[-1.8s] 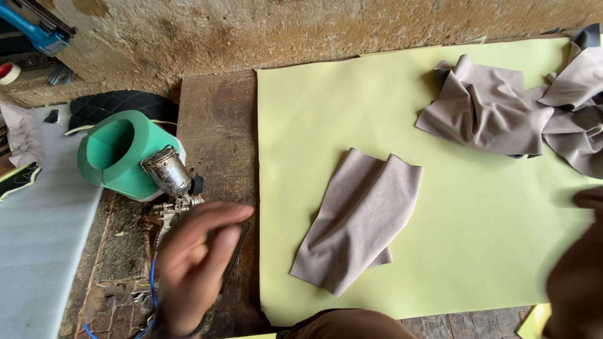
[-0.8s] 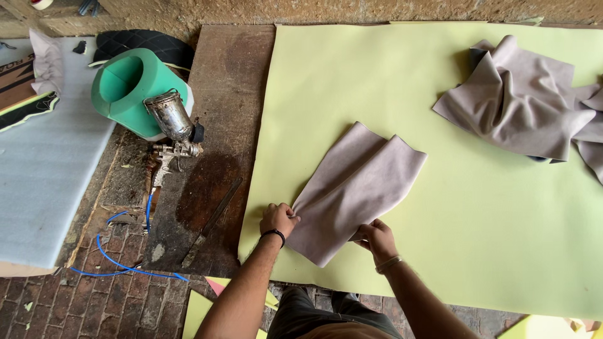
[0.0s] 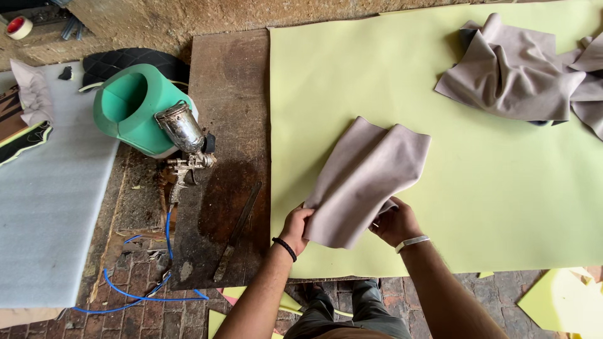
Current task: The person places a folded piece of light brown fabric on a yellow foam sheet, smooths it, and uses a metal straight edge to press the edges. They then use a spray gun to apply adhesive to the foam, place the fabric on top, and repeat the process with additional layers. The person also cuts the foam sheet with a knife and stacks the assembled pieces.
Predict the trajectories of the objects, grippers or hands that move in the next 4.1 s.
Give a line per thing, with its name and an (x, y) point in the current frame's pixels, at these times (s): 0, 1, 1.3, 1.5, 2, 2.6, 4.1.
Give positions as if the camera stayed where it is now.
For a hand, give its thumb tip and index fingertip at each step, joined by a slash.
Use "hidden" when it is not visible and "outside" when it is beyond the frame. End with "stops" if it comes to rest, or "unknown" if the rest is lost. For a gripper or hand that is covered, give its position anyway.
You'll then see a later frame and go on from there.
light brown fabric square with dark grey back: (367, 181) (339, 193) (342, 192) (340, 190) (342, 193) (343, 191) (333, 184)
left hand: (312, 207)/(318, 202) (280, 233)/(274, 237) (280, 233)/(274, 238) (279, 232)/(272, 235) (275, 239)/(267, 237) (316, 179)/(303, 156) (329, 221)/(321, 195)
right hand: (391, 199)/(375, 201) (416, 240)/(416, 239) (421, 238)/(419, 238) (415, 244)/(420, 243) (414, 249)/(419, 249) (408, 236)/(420, 235) (366, 226)/(386, 202)

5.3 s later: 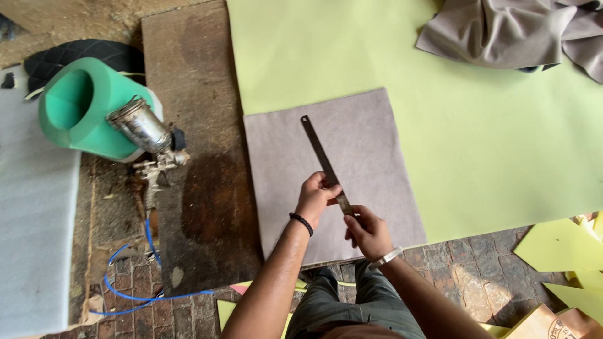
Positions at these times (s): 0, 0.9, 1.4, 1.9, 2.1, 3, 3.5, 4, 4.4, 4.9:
light brown fabric square with dark grey back: (334, 177) (327, 171) (330, 171) (327, 172) (326, 171) (339, 175) (336, 166) (331, 162) (334, 172) (334, 177)
flat metal ruler blade: (326, 166) (388, 111) (388, 111) (408, 195) (417, 230) (337, 122) (285, 108) (299, 110) (371, 96) (441, 77)
left hand: (338, 187)/(337, 182) (398, 186)/(380, 142) (399, 188)/(380, 143) (401, 187)/(382, 144) (401, 190)/(384, 146) (301, 139)/(281, 121) (288, 127)/(260, 113) (286, 130)/(260, 115) (285, 129)/(259, 114) (274, 155)/(244, 150)
right hand: (347, 219)/(345, 214) (398, 150)/(400, 132) (398, 153)/(398, 136) (421, 246)/(424, 226) (429, 292)/(436, 269) (385, 130)/(386, 130) (321, 96)/(323, 96) (338, 95)/(335, 99) (416, 80)/(412, 84) (484, 85)/(487, 88)

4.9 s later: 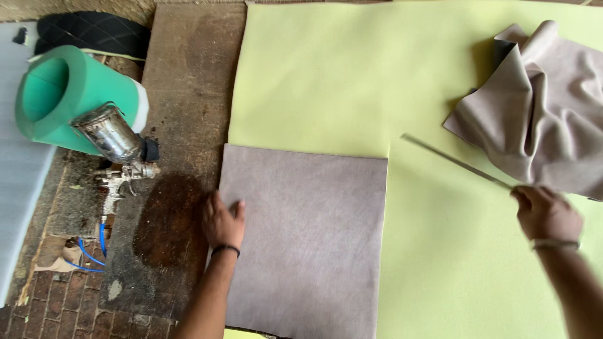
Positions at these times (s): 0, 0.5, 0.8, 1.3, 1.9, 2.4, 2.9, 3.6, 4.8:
light brown fabric square with dark grey back: (301, 243) (277, 256) (273, 260) (259, 268) (310, 268) stops
flat metal ruler blade: (462, 164) (438, 220) stops
metal spray gun: (121, 162) (121, 162) (121, 162) (121, 162) (121, 162) (121, 162) (138, 169) (186, 215) (303, 188)
square yellow foam piece: hidden hidden (356, 281) (236, 258) stops
blue air hose: (89, 256) (89, 256) (89, 256) (89, 256) (89, 256) (89, 256) (71, 277) outside outside
left hand: (244, 200)/(214, 186) (215, 234)/(203, 226) (202, 249)/(192, 237) (194, 279)/(185, 276) (337, 320)/(338, 304) (157, 254)/(140, 243) (130, 214)/(135, 206) (205, 291)/(182, 265) outside
right hand: (509, 193)/(513, 198) (389, 285)/(392, 275) (324, 324)/(331, 308) (306, 336)/(315, 324) (355, 284)/(356, 270) (292, 288)/(296, 271) (210, 282)/(212, 270) (181, 258)/(203, 222) (300, 224)/(302, 217)

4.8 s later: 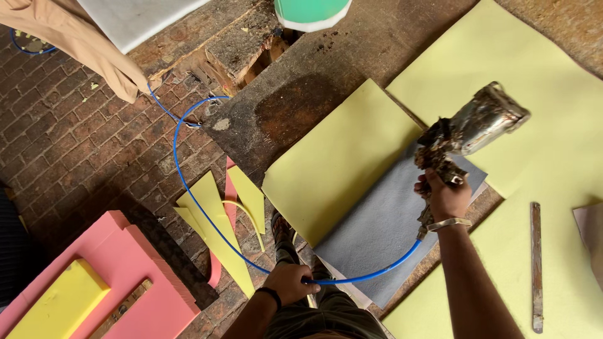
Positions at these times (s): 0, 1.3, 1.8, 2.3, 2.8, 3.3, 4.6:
metal spray gun: (452, 149) (337, 156) (370, 200) (377, 173) (442, 164) (448, 150) (312, 19)
blue air hose: (212, 226) (186, 232) (199, 214) (201, 219) (200, 216) (177, 221) (213, 79)
left hand: (318, 289)/(309, 285) (290, 284)/(281, 276) (321, 298)/(312, 286) (313, 288)/(304, 278) (325, 282)/(316, 273) (310, 276)/(302, 268) (201, 112)/(203, 111)
right hand: (430, 170)/(431, 168) (337, 184)/(338, 165) (377, 230)/(372, 209) (377, 205)/(379, 184) (423, 194)/(426, 182) (430, 177)/(434, 167) (283, 36)/(315, 38)

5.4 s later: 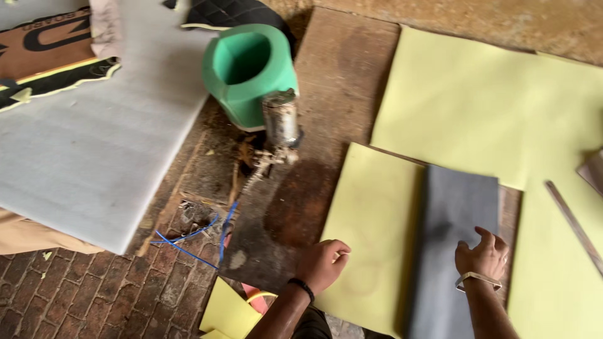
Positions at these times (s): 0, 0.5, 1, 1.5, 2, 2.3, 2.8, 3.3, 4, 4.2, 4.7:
light brown fabric square with dark grey back: (454, 245) (453, 247) (462, 265) (434, 274) (417, 258) (412, 252) (422, 253) (415, 260) (420, 223) (415, 230) (415, 228)
left hand: (345, 255)/(345, 251) (498, 327)/(473, 284) (437, 307)/(438, 298) (343, 313)/(339, 303) (317, 291)/(310, 285) (317, 286)/(313, 282) (434, 293)/(426, 259) (377, 262)/(353, 237) (397, 171)/(384, 140) (392, 169)/(380, 138) (387, 170)/(375, 148)
right hand: (457, 242)/(478, 228) (474, 255)/(474, 255) (484, 226)/(474, 221) (453, 205)/(443, 205) (404, 196)/(401, 192) (400, 188)/(395, 186) (407, 205)/(398, 207) (399, 204)/(388, 207) (401, 209)/(411, 183) (405, 198)/(419, 174) (406, 256)/(414, 227)

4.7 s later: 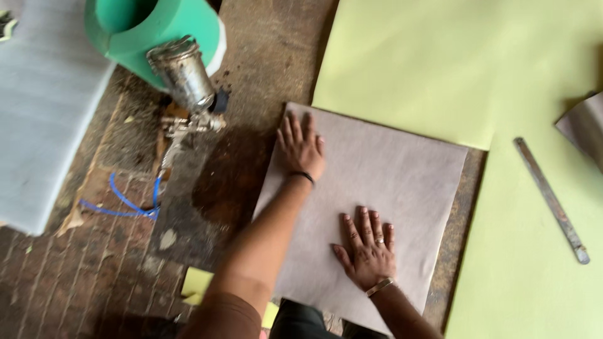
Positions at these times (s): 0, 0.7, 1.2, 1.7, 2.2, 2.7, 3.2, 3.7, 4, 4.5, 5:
light brown fabric square with dark grey back: (360, 207) (356, 221) (347, 215) (304, 207) (307, 203) stops
metal spray gun: (190, 111) (190, 111) (190, 111) (190, 111) (202, 112) (241, 145) (419, 209) (466, 208) (494, 195) (585, 222) (473, 296)
blue air hose: (132, 207) (132, 207) (132, 207) (132, 207) (132, 207) (121, 246) (174, 292) (184, 303) (193, 309) (204, 308) (190, 299)
left hand: (327, 139)/(313, 112) (327, 278)/(299, 249) (404, 319)/(383, 283) (228, 242)/(220, 230) (195, 151)/(178, 139) (221, 198)/(214, 187) (390, 310)/(365, 273) outside outside outside outside
right hand: (335, 242)/(348, 209) (402, 296)/(427, 265) (395, 273)/(402, 250) (311, 254)/(312, 230) (299, 249)/(303, 217) (280, 244)/(295, 209) (387, 251)/(404, 221) (448, 244)/(449, 235) (470, 231)/(470, 223) (548, 252)/(548, 246) (467, 338)/(464, 326)

